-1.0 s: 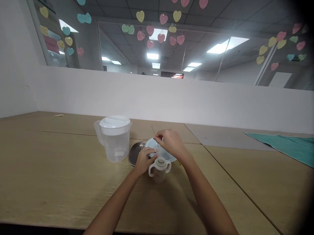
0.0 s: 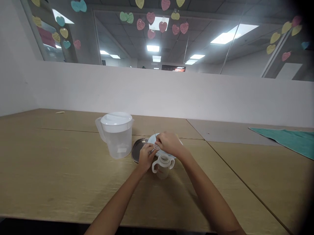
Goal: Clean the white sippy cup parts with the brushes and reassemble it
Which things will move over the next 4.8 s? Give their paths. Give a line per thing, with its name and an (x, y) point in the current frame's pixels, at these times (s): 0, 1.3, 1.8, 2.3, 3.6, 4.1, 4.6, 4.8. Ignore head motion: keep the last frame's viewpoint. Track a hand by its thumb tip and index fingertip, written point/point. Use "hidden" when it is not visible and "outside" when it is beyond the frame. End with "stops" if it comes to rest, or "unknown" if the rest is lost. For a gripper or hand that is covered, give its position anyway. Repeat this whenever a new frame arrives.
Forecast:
thin brush with orange handle: (156, 138) hidden hidden hidden (169, 138) (175, 136) stops
clear silicone spout with straw: (155, 148) (155, 147) (153, 146) (155, 145) (156, 148) (155, 143) (165, 144) (164, 147)
left hand: (158, 148)/(160, 149) (157, 148)/(160, 152) (156, 148)/(158, 151) (157, 147)/(160, 150) (158, 149)/(159, 152) (157, 148)/(158, 147) (140, 150)/(144, 142) (143, 152)/(147, 148)
right hand: (159, 142)/(160, 144) (151, 137)/(156, 147) (150, 138)/(154, 145) (152, 133)/(155, 140) (177, 129)/(179, 124) (155, 147)/(154, 146) (168, 145)/(168, 147) (168, 153)/(167, 153)

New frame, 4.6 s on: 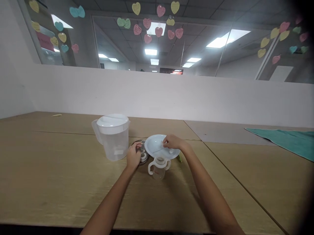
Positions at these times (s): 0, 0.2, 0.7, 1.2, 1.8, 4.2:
clear silicone spout with straw: (162, 145) (161, 149) (157, 135) (157, 139) (159, 158) (148, 149)
white screw collar ring: (143, 155) (143, 153) (143, 152) (141, 148) (144, 146) (148, 151)
left hand: (137, 152)/(142, 144) (141, 154)/(145, 149) (140, 151)/(141, 151) (137, 148)/(138, 148) (139, 147)/(139, 146) unknown
right hand: (165, 146)/(165, 148) (165, 154)/(164, 154) (155, 136)/(155, 140) (154, 141)/(155, 144) (159, 159)/(150, 146) (148, 153)/(143, 148)

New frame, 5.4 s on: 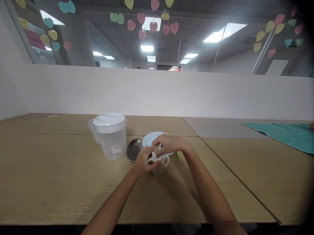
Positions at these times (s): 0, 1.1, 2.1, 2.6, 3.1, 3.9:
left hand: (160, 162)/(158, 152) (161, 161)/(159, 152) (162, 163)/(159, 153) (161, 163)/(157, 147) (160, 162)/(155, 146) (139, 150)/(142, 142)
right hand: (157, 156)/(154, 153) (160, 149)/(157, 147) (154, 150)/(153, 145) (155, 154)/(152, 144) (158, 158)/(157, 146) (157, 159)/(158, 147)

